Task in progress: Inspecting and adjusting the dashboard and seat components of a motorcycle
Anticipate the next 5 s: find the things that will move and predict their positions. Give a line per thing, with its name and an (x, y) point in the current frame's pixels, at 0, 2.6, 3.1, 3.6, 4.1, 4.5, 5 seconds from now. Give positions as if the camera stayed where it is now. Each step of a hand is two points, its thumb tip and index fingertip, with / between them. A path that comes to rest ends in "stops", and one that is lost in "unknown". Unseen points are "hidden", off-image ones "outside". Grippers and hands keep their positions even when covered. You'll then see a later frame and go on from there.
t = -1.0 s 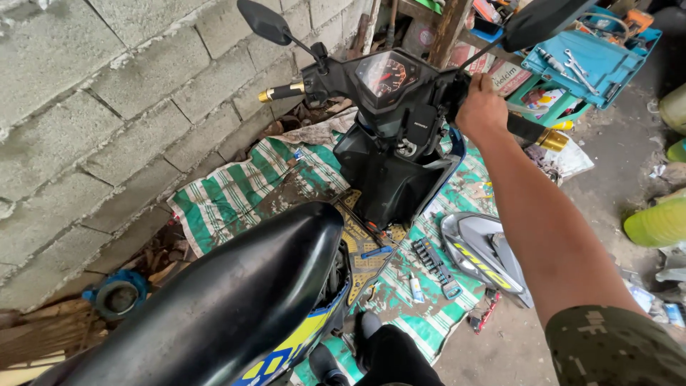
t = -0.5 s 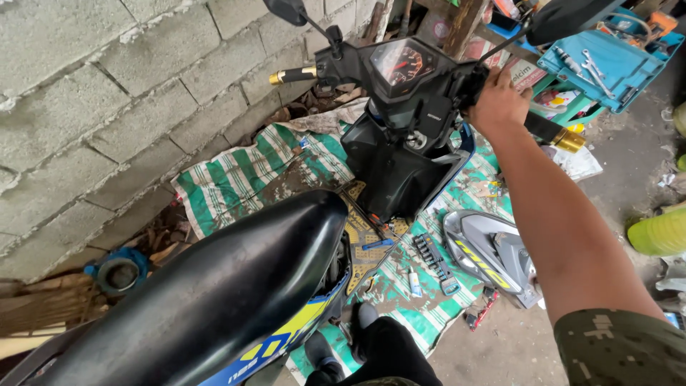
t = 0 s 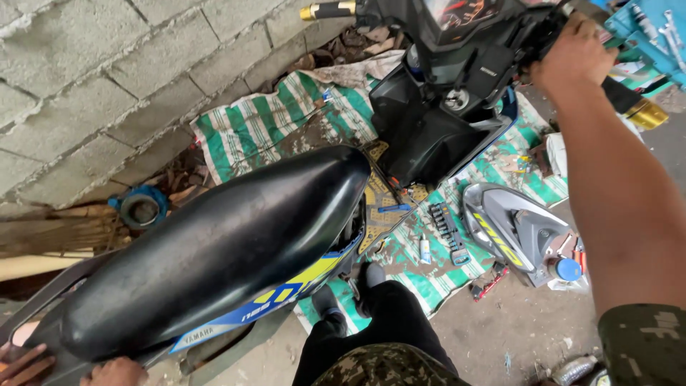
black and blue motor scooter: (434, 91) (428, 94) (427, 77) (424, 80) stops
right hand: (528, 66)/(580, 15) (523, 56)/(558, 27) (534, 59)/(571, 16) (538, 55)/(571, 10) (539, 26)/outside (537, 29)/outside (535, 74)/outside

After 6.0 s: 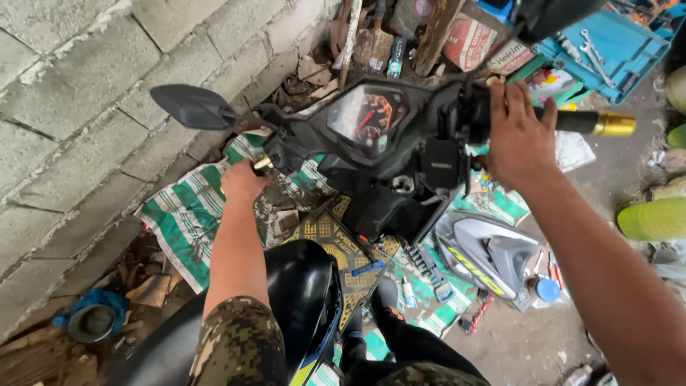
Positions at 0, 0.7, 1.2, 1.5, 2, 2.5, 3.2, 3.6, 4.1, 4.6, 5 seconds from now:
black and blue motor scooter: (369, 177) (373, 184) (376, 179) (379, 183) (378, 190) (374, 186) stops
left hand: (271, 180)/(254, 171) (267, 181)/(256, 172) (266, 176)/(257, 168) (263, 181)/(258, 169) (256, 183)/(255, 174) stops
right hand: (480, 162)/(497, 83) (491, 167)/(505, 93) (478, 200)/(491, 181) (454, 201)/(464, 191) (438, 210)/(450, 210) (434, 203)/(446, 200) (436, 204)/(446, 203) (433, 211)/(444, 207) (435, 208)/(444, 206) stops

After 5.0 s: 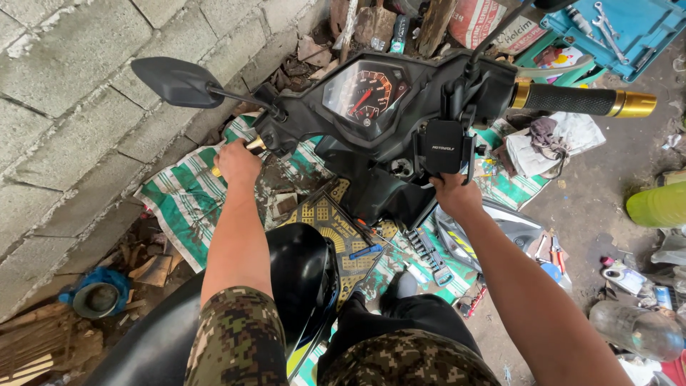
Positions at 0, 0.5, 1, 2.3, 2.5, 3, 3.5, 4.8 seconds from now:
right hand: (436, 179)/(443, 178) (434, 178)/(443, 179) (428, 181)/(439, 180) (593, 91)/(584, 94) (593, 90)/(586, 94) (596, 91)/(588, 93) (596, 91)/(589, 93) (561, 97)/(571, 94)

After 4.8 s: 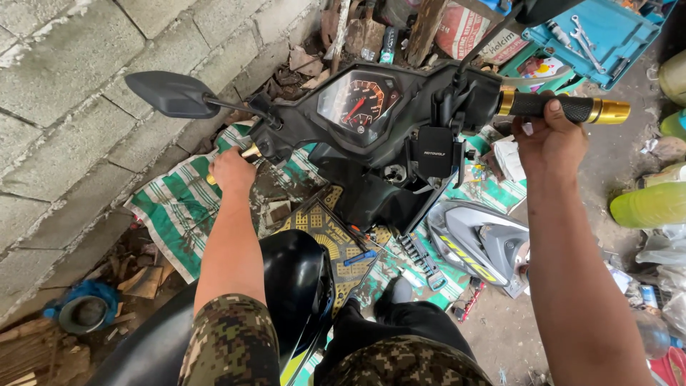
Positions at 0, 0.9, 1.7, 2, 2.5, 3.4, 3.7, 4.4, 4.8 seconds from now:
left hand: (248, 166)/(239, 149) (243, 168)/(242, 162) (247, 167)/(238, 150) (247, 168)/(239, 155) stops
right hand: (546, 103)/(555, 101) (552, 106)/(564, 98) (547, 111)/(556, 105) (561, 99)/(569, 99) (559, 102)/(566, 99) (553, 105)/(561, 100) (549, 109)/(558, 101) (551, 112)/(562, 96) (554, 106)/(561, 100)

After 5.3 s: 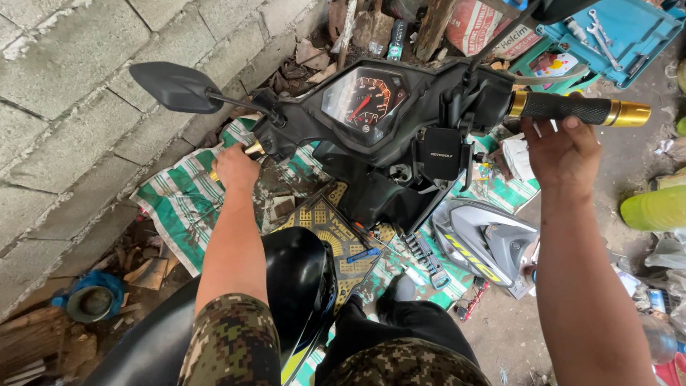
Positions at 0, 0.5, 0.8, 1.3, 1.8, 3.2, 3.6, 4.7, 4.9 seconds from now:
right hand: (563, 124)/(573, 104) (569, 107)/(578, 102) (569, 107)/(576, 103) (555, 116)/(563, 113) (559, 108)/(565, 101) (557, 105)/(565, 99) (560, 106)/(559, 104) (566, 100)/(558, 98) (557, 102)/(563, 103)

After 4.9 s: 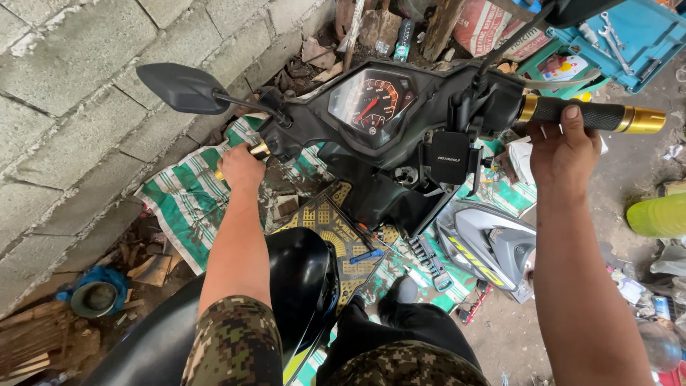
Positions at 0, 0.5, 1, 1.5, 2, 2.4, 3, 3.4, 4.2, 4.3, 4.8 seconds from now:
right hand: (569, 107)/(575, 107) (570, 110)/(575, 104) (585, 112)/(575, 109) (574, 112)/(580, 105) (576, 109)/(581, 109) (583, 108)/(581, 106) (572, 115)/(582, 110) stops

